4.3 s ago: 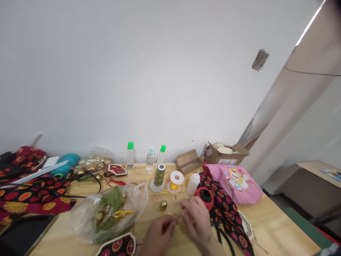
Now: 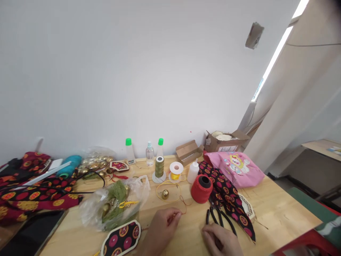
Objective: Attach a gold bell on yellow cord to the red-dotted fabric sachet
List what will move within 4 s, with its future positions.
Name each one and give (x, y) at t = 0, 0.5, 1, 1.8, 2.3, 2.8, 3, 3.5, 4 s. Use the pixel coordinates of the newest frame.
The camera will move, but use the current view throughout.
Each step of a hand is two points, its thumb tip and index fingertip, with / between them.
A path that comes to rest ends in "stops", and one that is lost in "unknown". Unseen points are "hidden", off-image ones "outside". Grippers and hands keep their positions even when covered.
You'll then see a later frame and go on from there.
red thread cone: (201, 188) (201, 188) (201, 186) (213, 184) stops
length of red thread: (183, 206) (184, 207) (185, 211) (182, 208) (181, 207) (173, 205) (176, 203) (174, 205) (173, 202)
left hand: (181, 213)/(182, 222) (180, 215)/(182, 221) (181, 216)/(182, 223) (179, 219)/(185, 226) (173, 205)/(177, 211) (174, 204)/(178, 205) (173, 204)/(177, 209) (168, 214)/(169, 221) (163, 204)/(166, 214)

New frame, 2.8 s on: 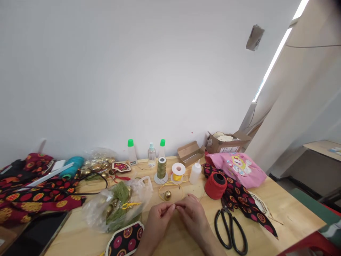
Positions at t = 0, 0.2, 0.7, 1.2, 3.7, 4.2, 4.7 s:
black scissors: (228, 223) (228, 223) (228, 223) (228, 223) hidden hidden (203, 231)
left hand: (177, 204)/(181, 206) (176, 204)/(180, 209) (171, 215)/(172, 222) (166, 205)/(169, 215) (174, 206)/(174, 214) (176, 210)/(175, 220) (174, 208)/(174, 217)
right hand: (178, 206)/(174, 207) (183, 203)/(181, 207) (189, 199)/(186, 203) (189, 199)/(187, 204) unknown

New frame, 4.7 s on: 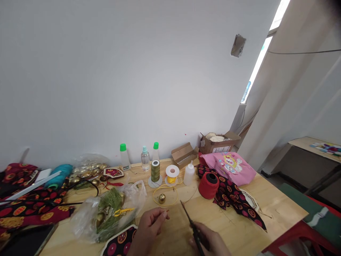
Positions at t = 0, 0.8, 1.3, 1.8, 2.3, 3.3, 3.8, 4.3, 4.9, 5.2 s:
black scissors: (195, 232) (209, 230) stops
red-dotted fabric sachet with white trim: (119, 243) (119, 243) (119, 243) (119, 243) (119, 243) (119, 243) (119, 243) (128, 233) (139, 220) (154, 224)
length of red thread: (167, 210) (166, 210) (176, 218) (178, 218) (169, 219) (145, 221) (145, 210) (154, 219) (152, 228) (151, 232)
left hand: (168, 211)/(168, 221) (169, 214)/(171, 222) (176, 222)/(183, 223) (169, 225)/(174, 236) (165, 225)/(168, 204) (144, 219)/(145, 221) (142, 219)/(148, 212) (154, 230)/(160, 223) (150, 222)/(154, 223) (150, 237)/(153, 242)
right hand: (189, 244)/(186, 234) (166, 213)/(161, 214) (177, 215)/(176, 225) (189, 204)/(189, 215) (156, 217)/(159, 225) (143, 223)/(144, 243) (147, 212)/(144, 218) (153, 192)/(147, 198) unknown

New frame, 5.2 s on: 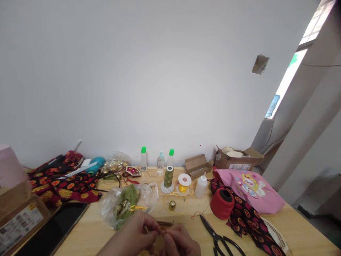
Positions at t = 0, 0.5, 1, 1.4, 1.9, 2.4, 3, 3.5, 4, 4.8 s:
red-dotted fabric sachet with white trim: (165, 225) (163, 228) (159, 234) (160, 236) (160, 239) (160, 240) (159, 237) (160, 240) outside outside
length of red thread: (162, 231) (164, 215) (160, 223) (159, 230) (159, 228) (157, 232) (160, 228) (167, 222) (169, 226) (167, 233)
left hand: (161, 235)/(162, 242) (159, 223)/(164, 211) (161, 225)/(164, 233) (160, 234)/(156, 244) (158, 226)/(159, 235) (161, 230)/(162, 246) (160, 227)/(162, 240) (159, 227)/(158, 239) (161, 241)/(167, 242) (158, 239)/(160, 236)

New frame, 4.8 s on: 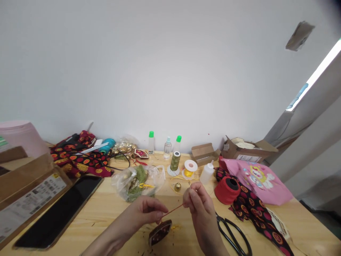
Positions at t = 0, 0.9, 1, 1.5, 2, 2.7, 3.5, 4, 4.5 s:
length of red thread: (173, 210) (165, 217) (165, 217) (167, 218) hidden hidden hidden hidden (172, 226)
left hand: (165, 214)/(167, 211) (161, 213)/(164, 210) (161, 214)/(165, 212) (162, 212)/(165, 208) (162, 214)/(164, 211) (160, 215)/(161, 217) (154, 225)/(164, 221) (151, 236)/(163, 221) (153, 227)/(163, 219)
right hand: (192, 189)/(191, 195) (165, 228)/(161, 221) (166, 227)/(160, 219) (165, 224)/(159, 218) (166, 221)/(159, 219) (166, 221)/(158, 220) (166, 220)/(159, 222) (166, 222)/(158, 222) (176, 216)/(169, 210)

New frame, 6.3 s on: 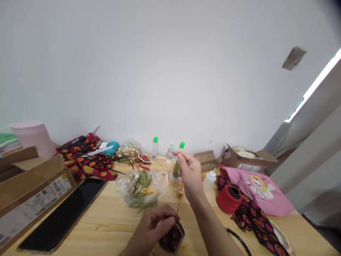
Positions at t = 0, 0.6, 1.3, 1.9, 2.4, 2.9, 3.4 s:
black scissors: (238, 239) (238, 239) (238, 239) (238, 239) (238, 239) (238, 239) (232, 224)
red-dotted fabric sachet with white trim: (172, 238) (165, 235) (170, 231) (166, 224) (178, 209) stops
length of red thread: (180, 200) (181, 203) (178, 196) (181, 194) (194, 199) (198, 204) (199, 206)
left hand: (175, 219)/(179, 224) (168, 221)/(171, 212) (174, 211)/(176, 206) (174, 206)/(176, 204) (160, 255)/(168, 227) (163, 244)/(164, 244) (167, 250)/(168, 243)

